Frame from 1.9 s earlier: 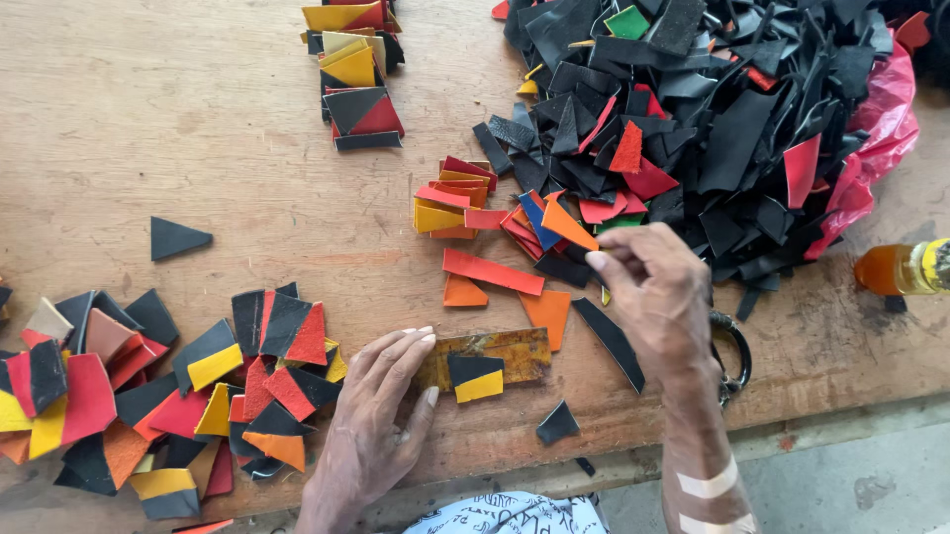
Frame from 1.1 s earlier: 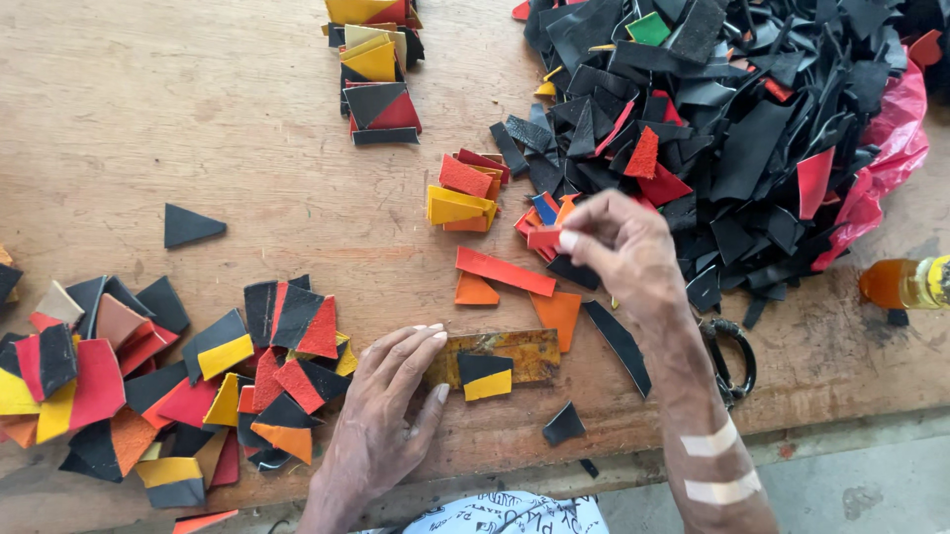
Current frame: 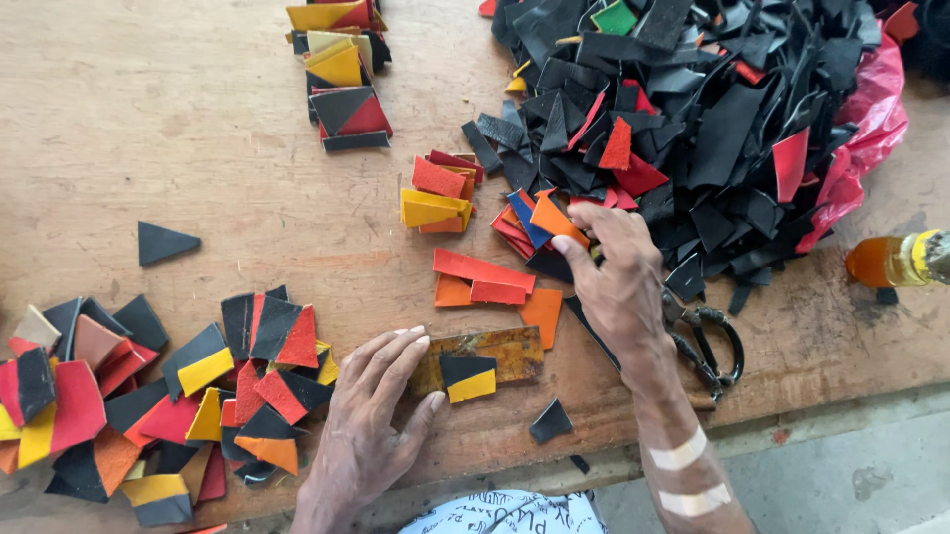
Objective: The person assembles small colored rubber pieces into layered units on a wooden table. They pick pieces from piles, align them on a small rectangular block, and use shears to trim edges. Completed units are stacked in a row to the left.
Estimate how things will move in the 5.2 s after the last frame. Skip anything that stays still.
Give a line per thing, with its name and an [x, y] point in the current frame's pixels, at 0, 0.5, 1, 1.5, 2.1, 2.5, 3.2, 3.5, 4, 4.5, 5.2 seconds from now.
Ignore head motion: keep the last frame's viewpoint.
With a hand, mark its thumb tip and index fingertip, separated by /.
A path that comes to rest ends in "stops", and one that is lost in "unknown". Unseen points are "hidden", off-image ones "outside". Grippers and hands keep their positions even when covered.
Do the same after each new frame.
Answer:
worn yellow-brown rectangular block: [478, 356] [474, 355] [474, 359] [461, 358] [464, 361] [442, 356] [429, 374] stops
black and yellow rubber piece: [469, 378] [469, 378] [469, 378] [466, 368] [467, 365] [472, 373] [420, 354] [398, 292] [343, 104] stops
tapered orange rubber piece: [557, 223] [521, 290] [475, 328] [474, 334] [472, 333] [465, 328] [447, 363] [405, 310] [350, 140] stops
left hand: [436, 401]/[421, 337] [441, 401]/[420, 333] [459, 404]/[428, 337] [461, 404]/[443, 340] [463, 393]/[425, 353] [465, 392]/[442, 376] [430, 365]/[422, 332] [384, 350]/[344, 315] [395, 352]/[383, 325] [345, 370]/[328, 363] [284, 380]/[247, 352]
right hand: [560, 241]/[575, 209] [543, 288]/[545, 280] [503, 320]/[502, 312] [500, 320]/[505, 317] [497, 326]/[495, 304] [490, 340]/[495, 320] [454, 355]/[449, 318] [425, 313]/[420, 289] [353, 136]/[360, 111] [297, 302]/[284, 256] [295, 366]/[268, 313]

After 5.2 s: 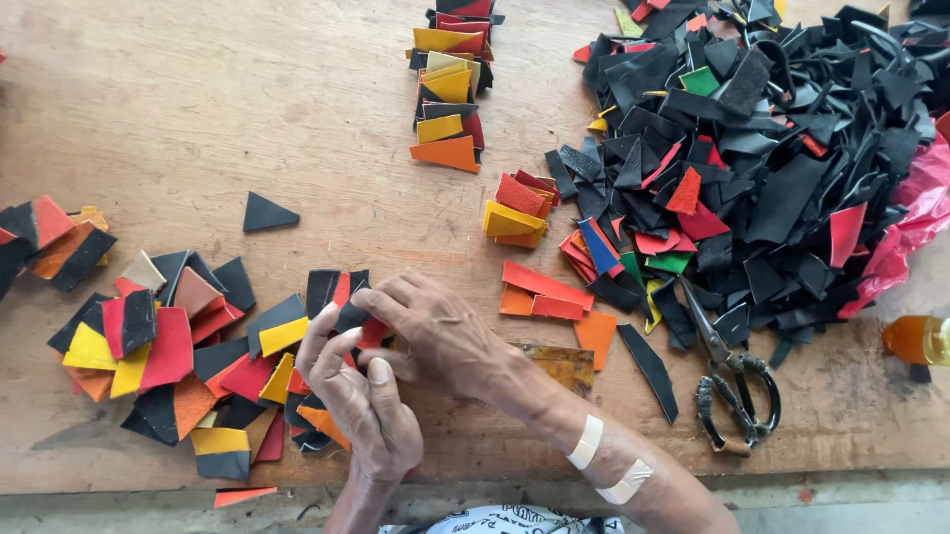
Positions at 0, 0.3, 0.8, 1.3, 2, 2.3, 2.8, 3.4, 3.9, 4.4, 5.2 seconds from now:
worn yellow-brown rectangular block: [552, 368] [552, 368] [521, 375] [530, 374] [535, 374] [532, 372] [556, 372] [562, 376] [555, 375] [548, 378] [494, 356]
black rubber piece with red triangle: [364, 323] [413, 284] [533, 362] [548, 362] [526, 375] [530, 382] [536, 383] [536, 383] [536, 383] [536, 383] [527, 389]
tapered black rubber strip: [615, 294] [615, 294] [615, 294] [615, 294] [615, 294] [615, 294] [615, 294] [615, 294] [619, 301] [540, 355] [538, 360]
left hand: [373, 361]/[351, 328] [373, 355]/[341, 324] [484, 388]/[480, 332] [487, 406]/[497, 330] [485, 403]/[499, 332] [485, 405]/[496, 335] [486, 402]/[496, 327] [489, 404]/[503, 336] [488, 404]/[502, 338] [489, 403]/[498, 337] [528, 417]/[498, 367]
right hand: [377, 351]/[363, 298] [440, 275]/[426, 264] [570, 377]/[565, 363] [533, 398]/[567, 337] [525, 421]/[539, 346] [530, 421]/[546, 343] [627, 374]/[643, 330] [681, 354]/[689, 327] [632, 307]/[645, 296] [569, 353]/[564, 343] [541, 371]/[551, 352]

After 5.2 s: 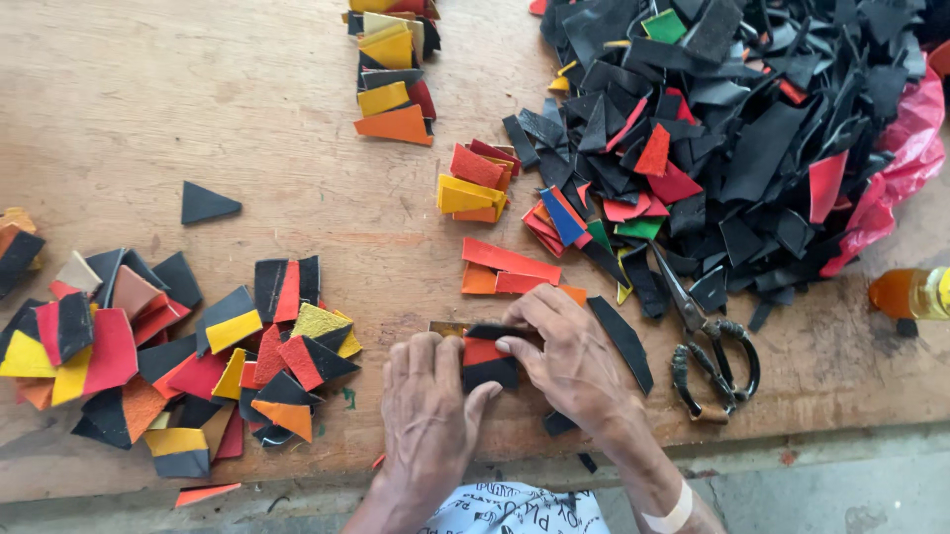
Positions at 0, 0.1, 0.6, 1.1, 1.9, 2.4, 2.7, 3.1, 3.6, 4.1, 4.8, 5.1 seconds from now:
worn yellow-brown rectangular block: [453, 331] [454, 324] [512, 348] stops
black rubber piece with red triangle: [487, 362] [491, 357] [461, 352] [446, 347] [396, 104] [392, 111] [392, 112] [404, 82] stops
tapered black rubber strip: [499, 331] [500, 324] [499, 361] [465, 336] [391, 132] [410, 115] stops
black rubber piece with red stripe: [278, 289] [278, 289] [278, 289] [278, 289] [278, 289] [278, 289] [278, 289] [278, 289] [278, 289] [278, 289] [316, 280] [309, 296]
left hand: [493, 390]/[457, 342] [491, 386]/[462, 347] [449, 346]/[450, 313] [453, 349]/[455, 306] [423, 337]/[415, 306] [424, 337]/[419, 308] [424, 337]/[420, 310] [430, 346]/[429, 314] [435, 346]/[436, 316] [436, 350]/[436, 318] [448, 370]/[452, 345] [445, 370]/[452, 349]
right hand: [502, 343]/[510, 321] [507, 337]/[518, 319] [520, 356]/[513, 330] [469, 354]/[472, 305] [399, 137]/[400, 78] [399, 154]/[393, 97] [389, 145]/[391, 104] [435, 217]/[436, 198] [394, 149]/[349, 103] [377, 117]/[336, 69] [319, 242]/[283, 239] [230, 205]/[152, 192]

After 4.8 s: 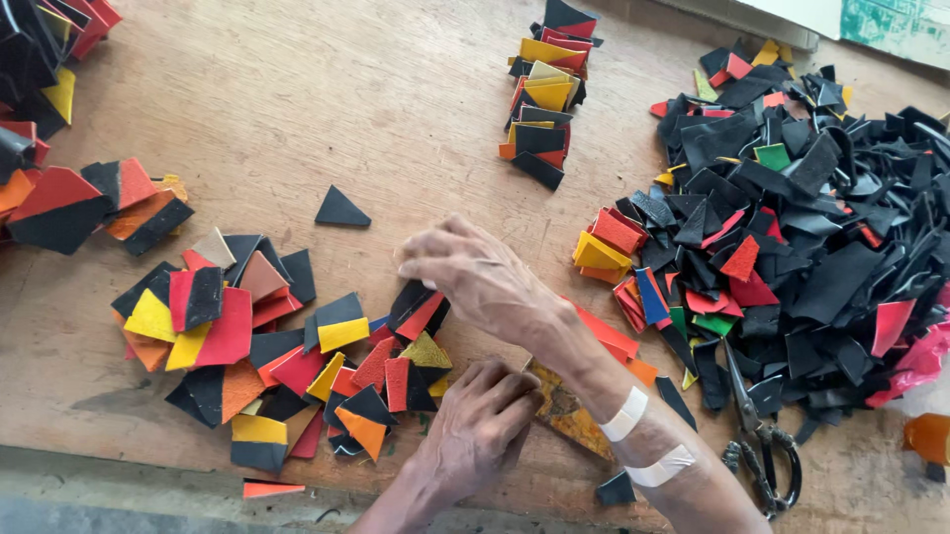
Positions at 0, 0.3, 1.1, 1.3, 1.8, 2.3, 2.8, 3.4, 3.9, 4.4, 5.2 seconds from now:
worn yellow-brown rectangular block: [567, 412] [567, 412] [567, 412] [567, 412] [567, 412] [565, 412] [570, 412] [584, 416] [571, 401] [576, 407] [561, 386]
black rubber piece with red stripe: [417, 310] [409, 323] [415, 311] [447, 288] [558, 405] [587, 429] [587, 426] [585, 437] [574, 455] [579, 446] [570, 444]
left hand: [523, 424]/[536, 402] [518, 424]/[533, 405] [504, 392]/[509, 384] [493, 388]/[497, 381] [545, 405]/[548, 380] [538, 442]/[559, 364] [523, 430]/[546, 368] [540, 438]/[549, 391] [564, 445]/[556, 397] [548, 410]/[556, 381] [555, 421]/[539, 374]
right hand: [430, 276]/[398, 266] [364, 227]/[309, 204] [436, 309]/[408, 280] [449, 293]/[447, 284] [566, 428]/[577, 392] [617, 439]/[616, 403] [587, 464]/[609, 412] [606, 460]/[626, 414] [582, 449]/[576, 429] [582, 423]/[575, 411] [575, 419]/[570, 416]

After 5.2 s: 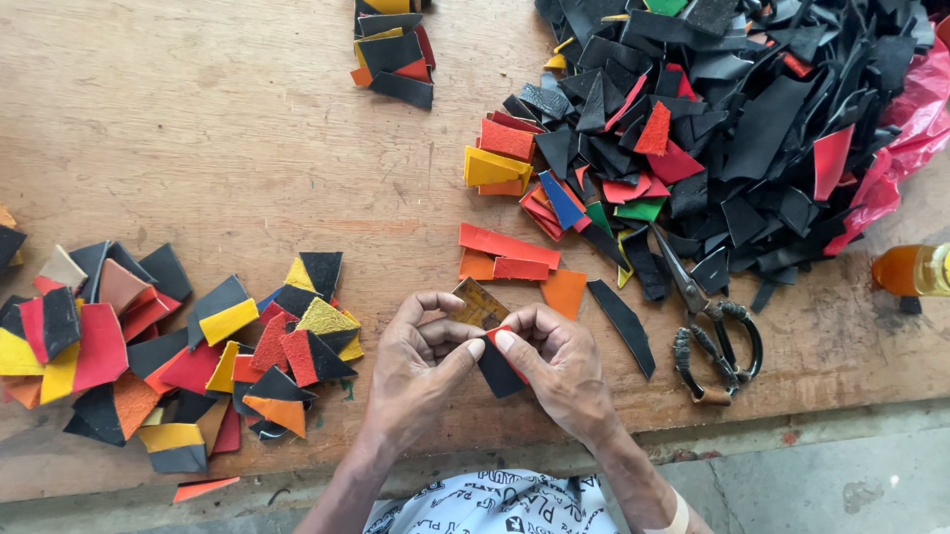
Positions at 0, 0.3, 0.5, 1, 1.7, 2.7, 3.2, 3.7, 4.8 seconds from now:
worn yellow-brown rectangular block: [481, 309] [481, 309] [481, 309] [488, 324] [500, 340] [520, 344] [520, 343] [520, 344] [511, 343]
black rubber piece with red stripe: [502, 363] [499, 368] [498, 371] [509, 345] [504, 361] stops
small black rubber offcut: hidden hidden hidden hidden hidden [587, 394] [621, 371] stops
blue rubber piece: [561, 200] [561, 200] [561, 200] [561, 200] [561, 200] [561, 200] [561, 200] [568, 197] [594, 206]
left hand: [479, 345]/[458, 302] [478, 344]/[460, 302] [480, 344]/[469, 310] [459, 328]/[440, 285] [448, 361]/[441, 312] [460, 349]/[457, 321] [458, 343]/[454, 315] [454, 341]/[452, 311] [448, 341]/[447, 310]
right hand: [503, 338]/[501, 336] [497, 342]/[498, 341] [492, 346]/[493, 344] [510, 368]/[522, 312] [507, 394]/[524, 334] [594, 404]/[598, 390] [635, 289]/[643, 271] [561, 223]/[583, 191] [602, 222]/[606, 187]

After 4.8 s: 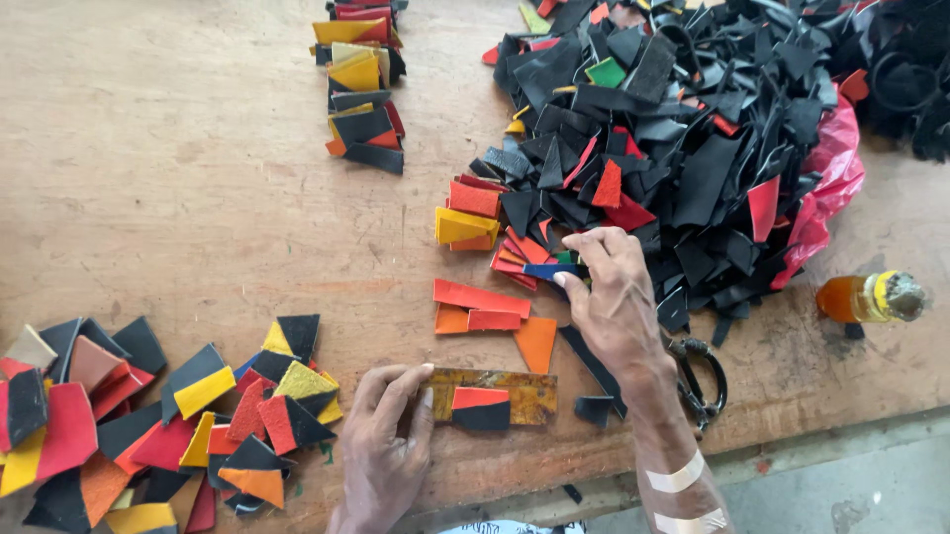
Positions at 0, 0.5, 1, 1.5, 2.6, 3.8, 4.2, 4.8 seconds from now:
blue rubber piece: [552, 271] [585, 271] [585, 271] [557, 300] [553, 314] hidden hidden hidden
squarish black rubber piece: hidden hidden hidden hidden [575, 151] [491, 374] stops
left hand: [427, 397]/[425, 367] [428, 396]/[425, 364] [429, 393]/[427, 364] [430, 390]/[429, 363] [431, 391]/[429, 364] [489, 468]/[482, 418] [486, 466]/[482, 417] [480, 463]/[476, 422]
right hand: [564, 275]/[565, 243] [485, 263]/[481, 219] [535, 264]/[538, 223] [544, 297]/[551, 270] [586, 163]/[590, 158] [492, 366]/[482, 350] [481, 367]/[471, 357] [497, 354]/[488, 339]

